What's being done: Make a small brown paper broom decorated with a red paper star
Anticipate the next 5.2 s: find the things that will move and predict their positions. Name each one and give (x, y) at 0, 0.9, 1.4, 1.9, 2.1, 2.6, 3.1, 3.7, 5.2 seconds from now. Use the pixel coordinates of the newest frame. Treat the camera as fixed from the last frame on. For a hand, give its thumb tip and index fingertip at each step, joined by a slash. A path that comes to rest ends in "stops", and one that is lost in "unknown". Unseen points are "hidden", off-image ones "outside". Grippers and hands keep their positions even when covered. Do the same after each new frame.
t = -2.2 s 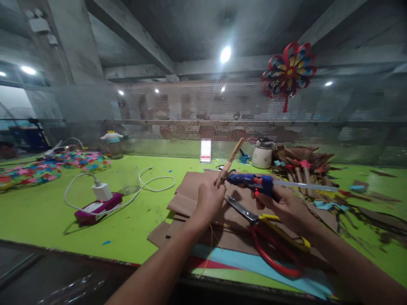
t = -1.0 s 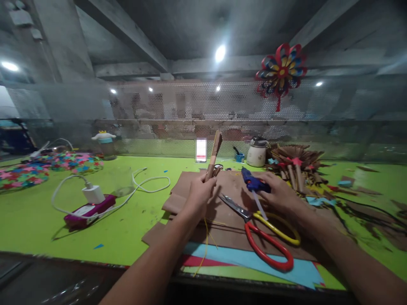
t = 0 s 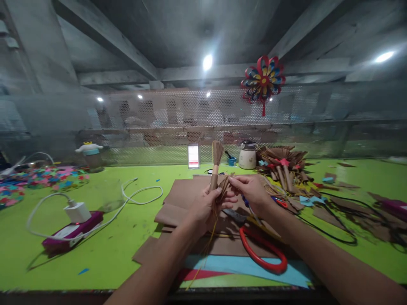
small brown paper broom: (215, 176) (212, 176) (210, 176) (216, 175) (221, 178) (223, 179) (229, 182) stops
left hand: (224, 189)/(228, 186) (224, 190)/(220, 187) (223, 189)/(222, 185) (228, 191)/(223, 189) (230, 193)/(225, 190) (225, 200)/(224, 196) (226, 203)/(229, 196) (227, 197)/(229, 197) (228, 194)/(230, 191)
right hand: (231, 178)/(231, 189) (238, 177)/(238, 188) (240, 179)/(242, 181) (231, 185)/(231, 182) (227, 184)/(230, 189) (237, 179)/(231, 180) (238, 178)/(233, 179) (238, 178)/(234, 180) (240, 177)/(239, 183)

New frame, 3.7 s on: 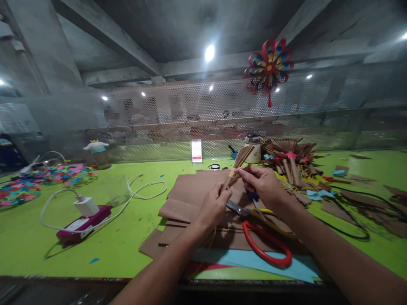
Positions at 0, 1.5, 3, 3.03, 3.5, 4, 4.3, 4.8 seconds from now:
left hand: (229, 192)/(231, 191) (230, 189)/(232, 185) (231, 189)/(232, 191) (231, 190)/(232, 191) (232, 189)/(233, 189) (231, 186)/(233, 192) (223, 183)/(234, 188) (229, 188)/(238, 192)
right hand: (240, 172)/(236, 174) (242, 171)/(241, 177) (241, 171)/(240, 178) (241, 172)/(240, 178) (241, 171)/(239, 179) (243, 169)/(239, 171) (247, 166)/(244, 173) (241, 170)/(236, 177)

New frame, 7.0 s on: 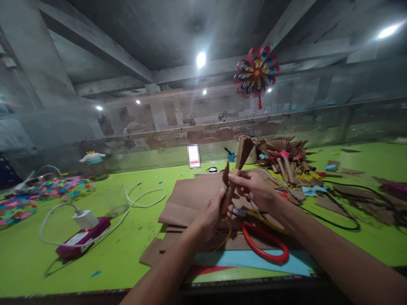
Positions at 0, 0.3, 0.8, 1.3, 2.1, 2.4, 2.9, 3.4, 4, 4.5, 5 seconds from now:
small brown paper broom: (235, 177) (235, 177) (236, 179) (234, 177) (237, 178) (230, 176) (222, 171) (222, 176) (208, 168) (203, 171) (201, 169)
blue hot glue gun: (249, 196) (249, 196) (249, 196) (249, 196) (249, 196) (249, 196) (249, 196) (249, 196) (249, 196) (256, 191) (254, 182)
left hand: (223, 189)/(236, 198) (225, 190)/(236, 202) (225, 190)/(235, 204) (223, 190)/(235, 202) (224, 192)/(234, 204) (225, 193)/(232, 198) (226, 187)/(227, 189) (232, 191)/(230, 195) (221, 183)/(222, 188) (217, 183)/(217, 187) (214, 184)/(214, 188)
right hand: (232, 178)/(230, 183) (232, 179)/(231, 185) (231, 181)/(232, 187) (231, 178)/(230, 183) (232, 178)/(232, 182) (235, 180)/(235, 181) (240, 171)/(232, 174) (238, 170)/(227, 172) (241, 183)/(241, 189) (267, 195)/(263, 193) (254, 188)/(248, 181)

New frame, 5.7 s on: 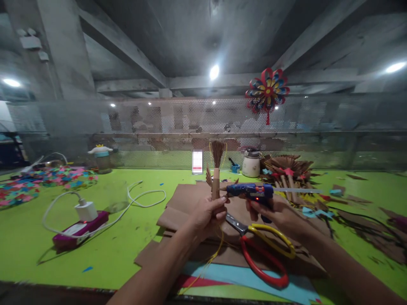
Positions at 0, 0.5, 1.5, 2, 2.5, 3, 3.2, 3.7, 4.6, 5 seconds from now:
small brown paper broom: (216, 177) (217, 178) (219, 178) (220, 178) (213, 176) (218, 179) (221, 179) (230, 183) stops
blue hot glue gun: (254, 191) (255, 191) (256, 192) (265, 184) (257, 206) (254, 212) stops
left hand: (227, 198)/(226, 202) (228, 199)/(228, 204) (229, 201)/(228, 205) (230, 202)/(229, 207) (225, 196)/(224, 199) (230, 202)/(231, 205) (226, 200)/(230, 202) (227, 202)/(229, 208) (226, 198)/(234, 207) (225, 198)/(234, 207)
right hand: (253, 204)/(254, 215) (253, 204)/(254, 214) (255, 206)/(261, 215) (261, 198)/(261, 201) (267, 217)/(257, 206) (233, 197)/(229, 195) (237, 188)/(236, 189) (238, 185)/(237, 189) (236, 189)/(239, 193) (236, 191)/(237, 194)

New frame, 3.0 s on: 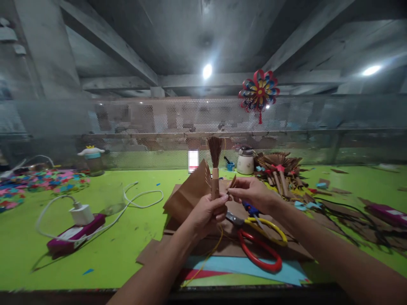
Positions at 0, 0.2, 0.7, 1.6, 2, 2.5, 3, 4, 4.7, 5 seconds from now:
small brown paper broom: (216, 177) (219, 177) (228, 180) stops
right hand: (231, 193)/(227, 192) (234, 185)/(233, 186) (235, 182)/(234, 185) (233, 185)/(236, 189) (233, 187)/(234, 190) stops

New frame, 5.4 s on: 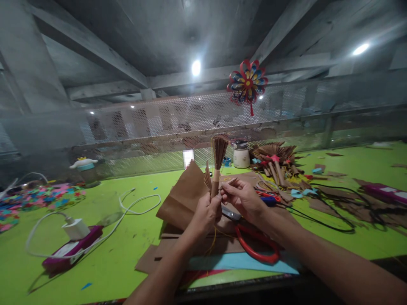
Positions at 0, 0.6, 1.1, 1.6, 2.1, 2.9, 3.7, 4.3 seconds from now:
small brown paper broom: (216, 178) (216, 179) (216, 180) (217, 179) (217, 179) (217, 180) (210, 177) (196, 174)
left hand: (224, 193)/(221, 201) (223, 195)/(221, 202) (222, 196)/(221, 202) (219, 198)/(223, 201) (215, 191)/(223, 204) (214, 192)/(222, 205) (218, 192)/(214, 197) (208, 187)/(200, 194)
right hand: (226, 186)/(226, 188) (226, 186)/(225, 189) (226, 186)/(226, 190) (226, 186)/(225, 188) (223, 190)/(221, 191) (221, 192)/(220, 193) (223, 191)/(223, 191) (219, 211)/(224, 217)

